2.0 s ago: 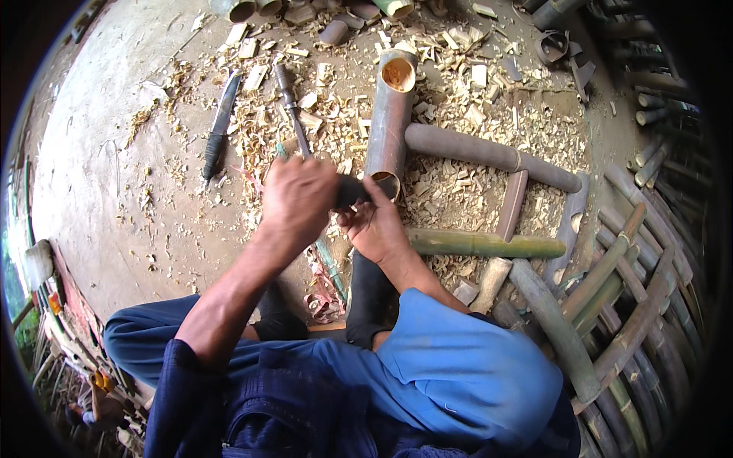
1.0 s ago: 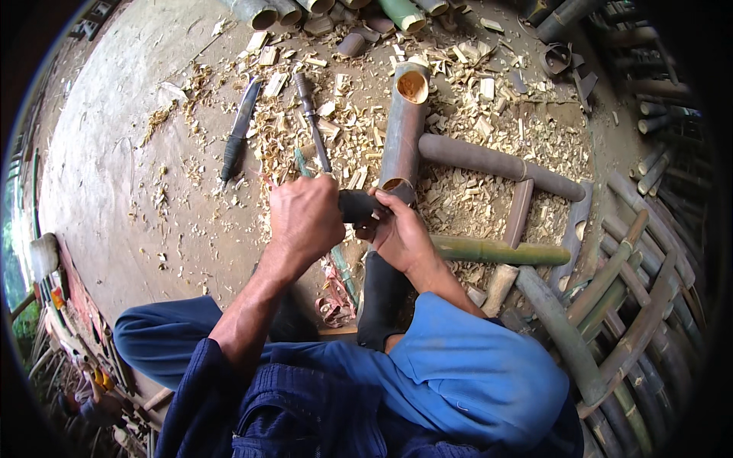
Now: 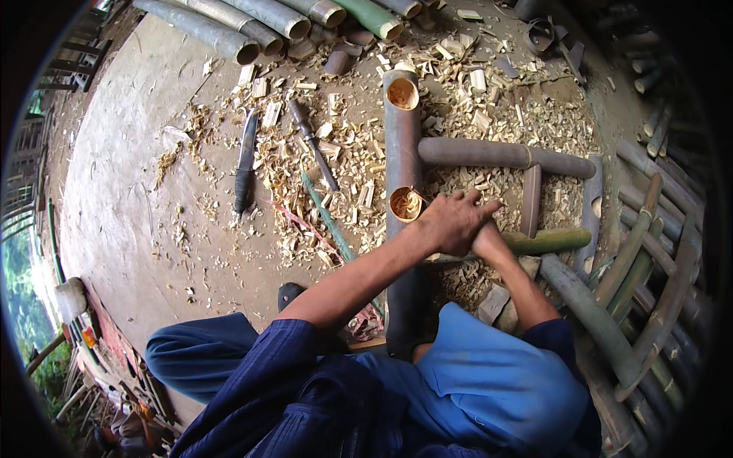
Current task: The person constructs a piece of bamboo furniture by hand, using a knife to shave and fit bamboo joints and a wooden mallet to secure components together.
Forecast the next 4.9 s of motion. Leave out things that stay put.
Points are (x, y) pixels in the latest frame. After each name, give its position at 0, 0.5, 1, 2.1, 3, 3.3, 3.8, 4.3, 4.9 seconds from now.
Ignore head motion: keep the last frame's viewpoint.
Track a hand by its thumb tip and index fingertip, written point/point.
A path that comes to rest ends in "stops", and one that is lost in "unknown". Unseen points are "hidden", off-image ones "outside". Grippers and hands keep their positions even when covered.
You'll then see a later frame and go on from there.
curved carving knife with black-wrapped wooden handle: (407, 206) (426, 197) (456, 166) (477, 244) (443, 261) (482, 101) (475, 98) (466, 91) (466, 91)
long metal chisel with round handle: (312, 142) (312, 142) (312, 142) (312, 142) (312, 142) (312, 142) (312, 142) (303, 137) (475, 203)
left hand: (467, 239)/(501, 204) (469, 214)/(488, 167) (454, 183)/(424, 129) (471, 248)/(482, 188) (418, 198)/(423, 144) (359, 174)/(343, 175) (370, 166)/(366, 174) (312, 113)/(302, 115) (467, 197)/(465, 181)
right hand: (451, 225)/(454, 204) (460, 198)/(463, 186) (435, 176)/(439, 171) (455, 240)/(449, 217) (421, 221)/(420, 230) (490, 117)/(491, 110) (490, 135)/(500, 123) (482, 307)/(499, 301) (466, 330)/(490, 322)

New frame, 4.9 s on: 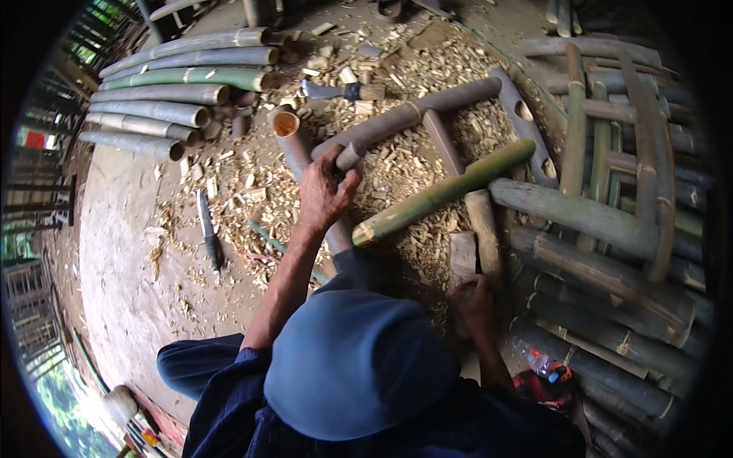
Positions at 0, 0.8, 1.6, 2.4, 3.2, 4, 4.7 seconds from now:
long metal chisel with round handle: (339, 169) (370, 208) (353, 202) (342, 153) (307, 194) (247, 214) (257, 217)
thick worn wooden club mallet: (487, 246) (489, 251) (464, 163) (454, 164) (372, 161) (205, 179) (239, 213)
left hand: (354, 171)/(350, 161) (414, 213)/(396, 210) (385, 200)/(379, 194) (384, 148)/(382, 156) (339, 167)/(341, 171) (255, 188)/(267, 188) (289, 182)/(297, 172)
right hand: (455, 293)/(478, 277) (487, 293)/(510, 278) (436, 252)/(472, 203) (434, 208)/(471, 168) (412, 233)/(419, 150) (248, 197)/(167, 162) (308, 207)/(227, 188)

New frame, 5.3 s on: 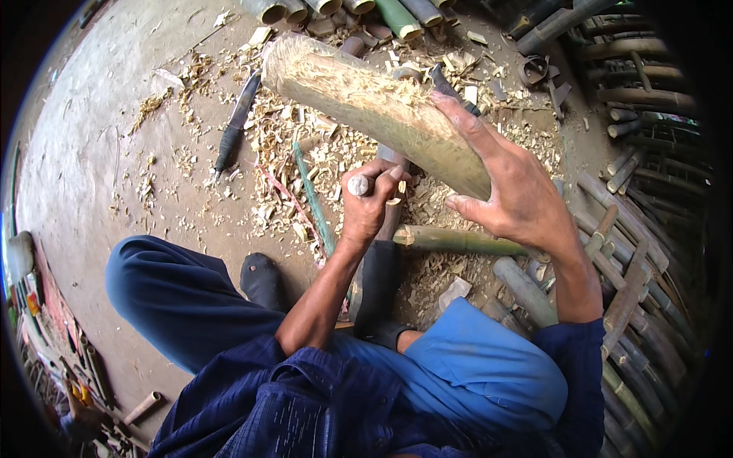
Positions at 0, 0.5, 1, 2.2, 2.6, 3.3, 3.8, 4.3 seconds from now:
long metal chisel with round handle: (376, 181) (361, 179) (363, 181) (411, 179) (393, 152) (435, 181) (434, 191) (427, 184)
thick worn wooden club mallet: (389, 117) (381, 114) (366, 118) (417, 140) (449, 176) (518, 151) (476, 167) (509, 169)
left hand: (396, 169)/(405, 177) (380, 163)/(393, 174) (386, 170)/(397, 178) (448, 182)/(442, 172) (418, 149)/(420, 156) (464, 174)/(452, 173) (461, 190)/(452, 185) (457, 177)/(445, 175)
right hand: (464, 203)/(443, 103) (462, 203)/(436, 98) (459, 201)/(426, 100) (484, 229)/(479, 131) (473, 242)/(483, 155) (493, 243)/(533, 168) (473, 248)/(515, 178) (472, 254)/(527, 194)

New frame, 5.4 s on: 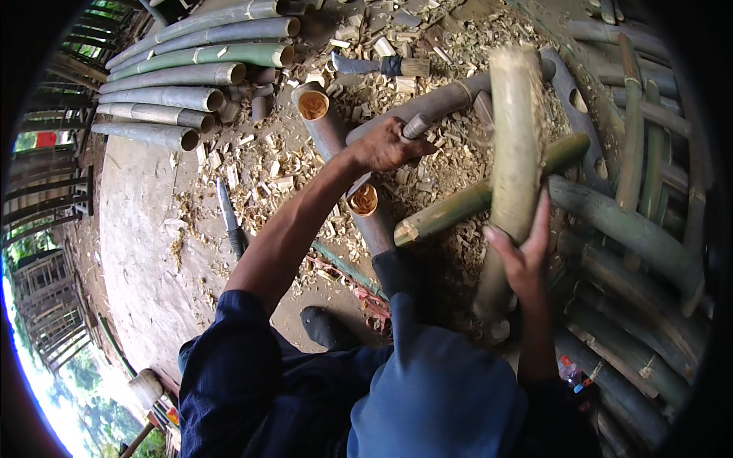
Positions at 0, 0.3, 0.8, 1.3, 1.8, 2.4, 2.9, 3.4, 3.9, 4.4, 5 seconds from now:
long metal chisel with round handle: (389, 151) (370, 160) (384, 191) (396, 218) hidden hidden (286, 214) (285, 239) stops
thick worn wooden club mallet: (514, 183) (446, 151) (341, 169) (465, 174) (341, 208) (359, 177) (535, 242) hidden hidden hidden hidden
left hand: (427, 153)/(428, 152) (406, 160)/(408, 159) (365, 189)/(365, 163) (436, 222)/(423, 204) (373, 210)/(364, 189) (328, 172)/(326, 162) (346, 209)/(336, 203) (383, 203)/(371, 187) (163, 179)/(191, 159) (126, 199)/(137, 184) (124, 246)/(132, 227)
right hand: (486, 234)/(526, 177) (464, 221)/(493, 132) (418, 235)/(386, 145) (470, 260)/(509, 177) (419, 271)/(411, 189) (421, 247)/(422, 161) (530, 298)/(560, 270) (522, 269)/(540, 242) (303, 219)/(272, 157) (412, 192)/(416, 175) (487, 262)/(501, 232)

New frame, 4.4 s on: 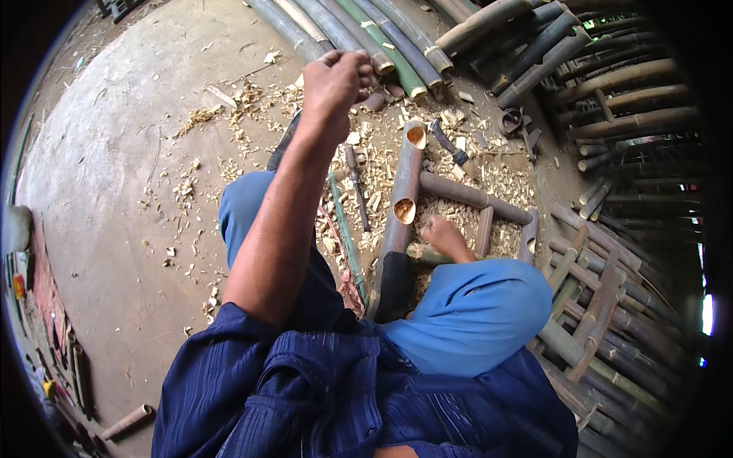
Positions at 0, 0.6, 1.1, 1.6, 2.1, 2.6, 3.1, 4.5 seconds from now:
bamboo furniture frame with notched posts and crossbars: (470, 227) (470, 227) (465, 224) (472, 209) (492, 94) (404, 50) (415, 113) (549, 44)
left hand: (369, 53)/(375, 59) (314, 60)/(321, 61) (273, 80)/(276, 81) (317, 105)/(309, 102) (333, 71)/(332, 73) (358, 65)/(336, 65) (395, 47)/(399, 44) (284, 65)/(307, 24)
right hand: (427, 230)/(432, 223) (438, 304)/(453, 290) (473, 233)/(486, 231) (470, 211)/(485, 205) (490, 97)/(493, 99) (396, 67)/(405, 58) (475, 132)/(470, 114) (591, 196)/(577, 166)

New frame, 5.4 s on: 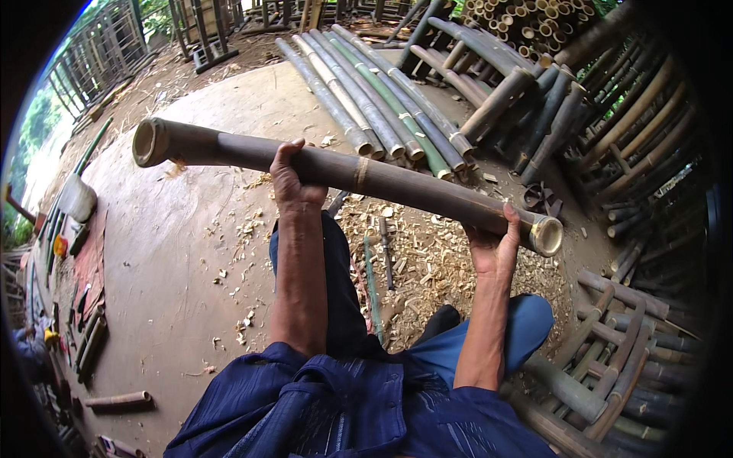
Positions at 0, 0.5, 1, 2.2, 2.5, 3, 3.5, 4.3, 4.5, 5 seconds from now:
bamboo furniture frame with notched posts and crossbars: (362, 175) (389, 119) (407, 97) (406, 197) (411, 204) (472, 207) (537, 207) (539, 233) (534, 234) (507, 197)
left hand: (296, 141)/(298, 142) (259, 161)/(267, 131) (253, 181)/(267, 139) (310, 138)/(320, 138) (310, 129)/(318, 130) (424, 101)/(428, 104) (518, 99)/(508, 97) (543, 128)/(528, 125) (519, 125)/(523, 128) (521, 115)/(527, 114)
right hand: (509, 208)/(497, 201) (536, 234)/(533, 189) (555, 241)/(550, 203) (527, 226)/(514, 217) (523, 223)/(502, 217) (510, 222)/(483, 214) (570, 266)/(591, 265) (577, 333)/(592, 331) (573, 335)/(584, 331) (564, 319)/(568, 315)

